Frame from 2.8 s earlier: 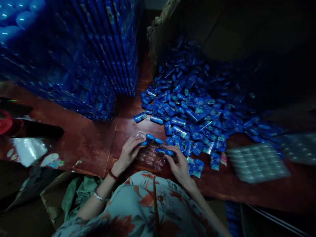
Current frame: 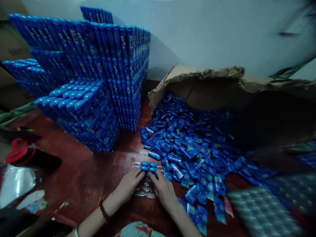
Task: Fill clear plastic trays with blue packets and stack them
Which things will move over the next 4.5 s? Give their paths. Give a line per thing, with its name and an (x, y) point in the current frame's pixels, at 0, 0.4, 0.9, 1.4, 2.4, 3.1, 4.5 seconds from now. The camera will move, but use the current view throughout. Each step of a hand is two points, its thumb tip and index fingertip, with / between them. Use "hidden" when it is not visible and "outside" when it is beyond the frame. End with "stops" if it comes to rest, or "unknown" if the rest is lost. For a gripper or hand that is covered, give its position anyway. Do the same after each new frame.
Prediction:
clear plastic tray: (148, 179) (152, 175) (150, 173) (149, 172) (149, 172) (146, 168) (143, 166)
blue packet: hidden hidden hidden (148, 147) (141, 174) (143, 167) (127, 172)
blue packet: hidden hidden hidden (174, 157) (159, 175) (152, 168) (165, 168)
left hand: (141, 180)/(147, 175) (146, 165)/(149, 167) (147, 167)/(149, 168) (149, 153)/(151, 153) (135, 178)/(139, 173) (136, 174)/(145, 171) (124, 172)/(126, 168)
right hand: (153, 180)/(148, 172) (165, 165)/(166, 161) (155, 169)/(149, 165) (167, 163)/(168, 158) (160, 180)/(160, 172) (154, 174)/(148, 174) (165, 171)/(165, 163)

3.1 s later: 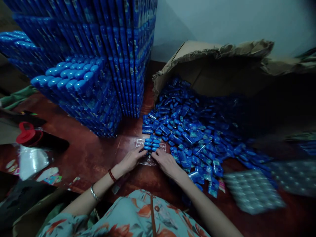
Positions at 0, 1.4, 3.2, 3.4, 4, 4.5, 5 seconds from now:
blue packet: (147, 150) (132, 154) (143, 152) (143, 152) (143, 152) hidden hidden
blue packet: (155, 151) (168, 151) (151, 155) (151, 155) (151, 155) hidden hidden
blue packet: hidden hidden (171, 174) (162, 170) (135, 160) (145, 156) (149, 153)
blue packet: hidden hidden (172, 154) (172, 154) (153, 160) (153, 156) (156, 154)
left hand: (140, 155)/(149, 154) (129, 154)/(131, 151) (173, 176)/(172, 164) unknown
right hand: (157, 156)/(151, 156) (168, 154)/(169, 147) (171, 153)/(169, 143) (170, 152)/(169, 148) (155, 165)/(152, 159) (156, 164)/(149, 162) (157, 164)/(152, 157)

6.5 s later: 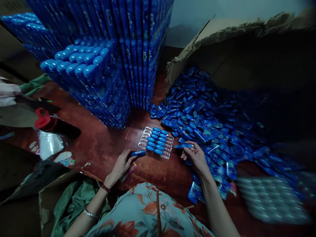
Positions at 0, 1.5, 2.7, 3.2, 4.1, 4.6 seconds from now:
blue packet: (138, 153) (148, 132) stops
blue packet: (183, 146) (173, 133) (175, 129) (174, 137) stops
blue packet: hidden hidden (154, 110) (145, 116) (147, 138) (148, 137)
blue packet: hidden hidden hidden (161, 112) (172, 143) (172, 142)
left hand: (135, 154)/(134, 152) (144, 134)/(149, 131) (155, 116)/(157, 110) (143, 116)/(145, 113) (144, 140)/(150, 136) (148, 140)/(151, 141)
right hand: (184, 146)/(185, 143) (172, 136)/(171, 135) (170, 126)/(171, 127) (163, 113)/(162, 110) (178, 145)/(170, 144) (174, 138)/(169, 136)

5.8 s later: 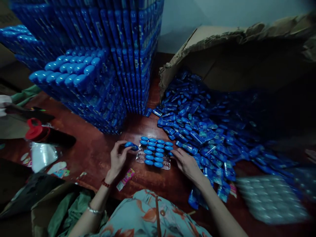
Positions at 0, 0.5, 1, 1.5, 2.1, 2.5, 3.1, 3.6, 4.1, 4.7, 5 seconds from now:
blue packet: (131, 145) (142, 142) (143, 142) (145, 141) (145, 141) (145, 141) hidden hidden hidden hidden hidden
blue packet: (148, 113) (148, 113) (148, 113) (148, 113) (148, 112) (133, 127) (141, 148) (140, 147) (144, 148) stops
blue packet: (157, 113) (157, 113) (157, 113) (157, 113) (159, 114) (183, 142) (168, 152) (169, 153) (169, 151) (169, 156) (169, 156)
blue packet: hidden hidden hidden hidden hidden hidden hidden hidden hidden (171, 125) (183, 132)
left hand: (128, 146)/(127, 143) (138, 148)/(145, 146) (141, 149)/(146, 149) (145, 147)/(146, 148) (156, 115)/(154, 111) (135, 127)/(135, 122) (137, 151)/(141, 148) (135, 151)/(141, 149) (141, 150)/(148, 150) (160, 128)/(164, 122) (156, 124)/(161, 120)
right hand: (173, 156)/(169, 152) (175, 155)/(175, 154) (173, 155)/(167, 155) (169, 153)/(164, 153) (162, 122)/(157, 119) (185, 140)/(183, 136) (172, 160)/(164, 157) (172, 157)/(166, 154) (172, 157)/(164, 153) (167, 130)/(166, 126) (183, 136)/(182, 130)

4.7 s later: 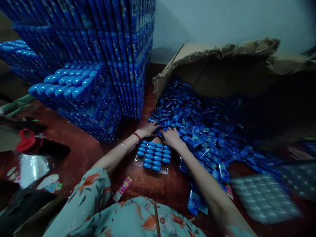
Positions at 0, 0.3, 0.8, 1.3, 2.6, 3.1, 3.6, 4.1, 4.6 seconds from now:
blue packet: (154, 123) (151, 121) (128, 156) (141, 158) (140, 153) hidden hidden hidden hidden
blue packet: (167, 130) (178, 136) (166, 166) (167, 161) (163, 166) hidden hidden hidden hidden
blue packet: hidden hidden hidden hidden (172, 164) (175, 161) (176, 167) (143, 172) (137, 168)
blue packet: hidden hidden hidden hidden (184, 167) (199, 171) (204, 172) (169, 164) (168, 167)
left hand: (156, 133)/(160, 127) (152, 130)/(157, 126) (126, 156)/(125, 153) (136, 163)/(143, 158) (136, 160)/(142, 159) (178, 176)/(183, 167) (176, 176)/(182, 169) (140, 170)/(140, 165) (130, 174)/(137, 167)
right hand: (163, 136)/(162, 131) (179, 140)/(177, 134) (174, 170)/(167, 164) (171, 168)/(163, 166) (182, 168)/(184, 162) (194, 170)/(194, 164) (199, 170)/(201, 166) (173, 167)/(166, 162) (173, 171)/(166, 172)

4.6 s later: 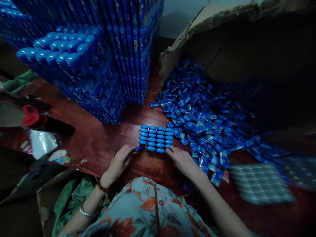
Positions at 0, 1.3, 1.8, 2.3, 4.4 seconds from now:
clear plastic tray: (156, 139) (153, 135) (130, 113) (78, 65) (20, 30)
left hand: (131, 154)/(138, 148) (143, 123)/(142, 119) unknown
right hand: (173, 154)/(166, 154) (165, 136)/(167, 126) unknown

